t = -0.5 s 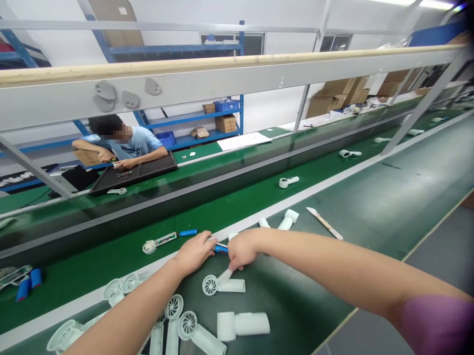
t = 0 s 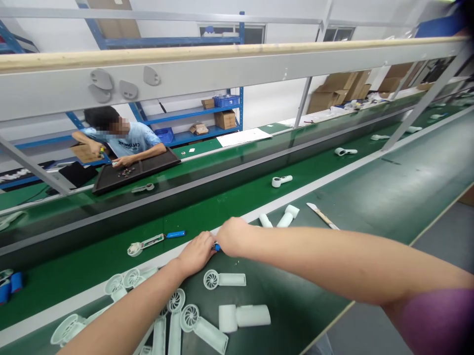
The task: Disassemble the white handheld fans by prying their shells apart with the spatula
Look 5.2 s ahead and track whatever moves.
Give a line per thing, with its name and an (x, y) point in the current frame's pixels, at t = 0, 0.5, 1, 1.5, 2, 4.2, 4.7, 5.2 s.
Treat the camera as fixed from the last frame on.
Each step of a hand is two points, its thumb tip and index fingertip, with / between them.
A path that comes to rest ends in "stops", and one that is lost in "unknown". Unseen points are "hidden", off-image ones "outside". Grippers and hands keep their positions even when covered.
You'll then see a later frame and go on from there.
white plastic spatula: (225, 270) (225, 273) (274, 280) (289, 268) (276, 307) hidden hidden hidden
white handheld fan: (217, 247) (143, 270) outside stops
white handheld fan: (244, 317) (244, 317) (244, 317) (244, 317) (241, 311) hidden hidden (206, 294)
white fan shell half with grille: (224, 279) (224, 279) (224, 279) (217, 287) (173, 289) stops
left hand: (215, 249)/(216, 245) (205, 254)/(212, 248) (218, 291)/(219, 263) (206, 285)/(217, 289) (232, 324)/(231, 289) unknown
right hand: (227, 251)/(226, 248) (216, 273)/(221, 266) (285, 284)/(282, 286) (291, 279)/(297, 292) (293, 310)/(290, 314) unknown

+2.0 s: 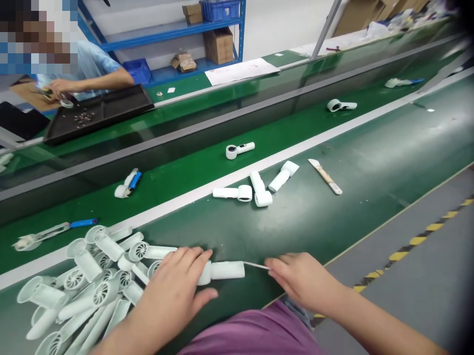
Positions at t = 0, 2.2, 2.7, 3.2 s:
white handheld fan: (221, 270) hidden hidden (170, 270)

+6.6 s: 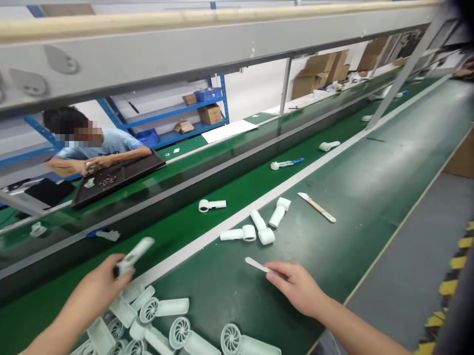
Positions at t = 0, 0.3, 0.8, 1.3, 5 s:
white plastic spatula: (258, 265) (261, 276) (269, 284) (264, 280) hidden
white handheld fan: (134, 256) (232, 287) (234, 287) (231, 289) (214, 272)
left hand: (147, 270)/(143, 261) (229, 296)/(230, 279) (227, 290)/(231, 278) (224, 287)/(219, 260) (215, 282)/(210, 278)
right hand: (270, 272)/(262, 273) (276, 281)/(271, 282) (286, 284)/(290, 288) (284, 290)/(279, 289) (223, 281)/(227, 281)

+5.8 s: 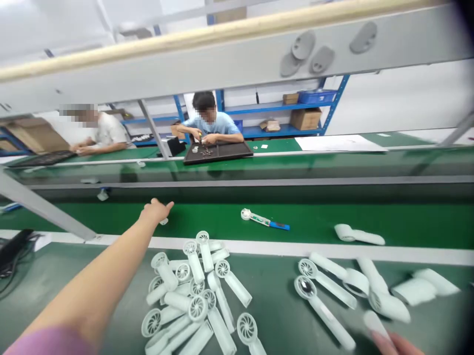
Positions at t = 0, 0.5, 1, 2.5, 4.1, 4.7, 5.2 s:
white plastic spatula: hidden (369, 318) (339, 324) (335, 331) (299, 276) (258, 225) outside
white handheld fan: (324, 311) (324, 311) (326, 308) (338, 335) (158, 223) stops
white handheld fan: (161, 218) (175, 230) (203, 256) (203, 256) (143, 254) (225, 270) (317, 303)
white handheld fan: (359, 235) (359, 235) (359, 235) (359, 235) (359, 235) (249, 226) outside

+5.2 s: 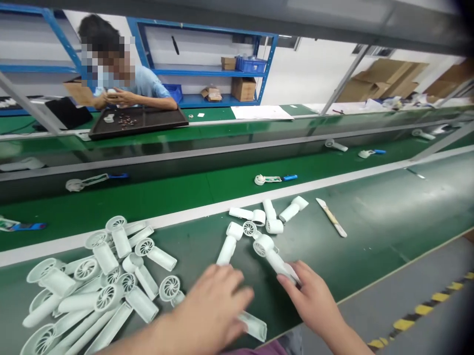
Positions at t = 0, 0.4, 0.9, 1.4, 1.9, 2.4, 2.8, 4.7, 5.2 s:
white plastic spatula: (291, 272) (289, 276) (280, 250) (283, 285) (274, 288) (270, 301) hidden hidden hidden
white handheld fan: (274, 257) (273, 263) (262, 302) (259, 316) (239, 288) (239, 289) (239, 289) hidden hidden
white fan shell half with grille: (248, 323) (214, 317) (167, 307) (167, 307) (167, 307) (167, 307) (167, 307) hidden hidden
white fan shell half with grille: (256, 234) (256, 234) (271, 235) (170, 284) stops
right hand: (279, 271)/(282, 274) (285, 285)/(279, 274) (275, 250)/(275, 249) (285, 296)/(282, 288) (287, 297)/(280, 296) (296, 317)/(280, 304) (288, 320)/(277, 307) unknown

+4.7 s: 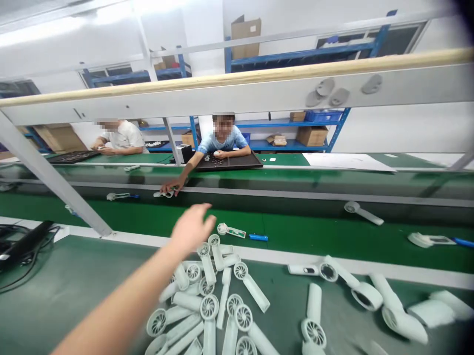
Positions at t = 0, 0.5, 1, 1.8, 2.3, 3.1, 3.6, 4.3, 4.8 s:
white handheld fan: hidden hidden outside outside outside outside outside (283, 241) (251, 210)
white handheld fan: hidden (225, 200) (254, 212) outside stops
white handheld fan: (364, 212) (364, 212) (364, 212) (364, 212) (364, 212) (364, 212) (364, 212) (364, 212) (277, 205)
left hand: (213, 219)/(211, 208) (202, 197)/(199, 194) (257, 219)/(256, 215) (359, 345)/(350, 322) outside outside outside (264, 254)/(255, 249) (265, 209)/(270, 209)

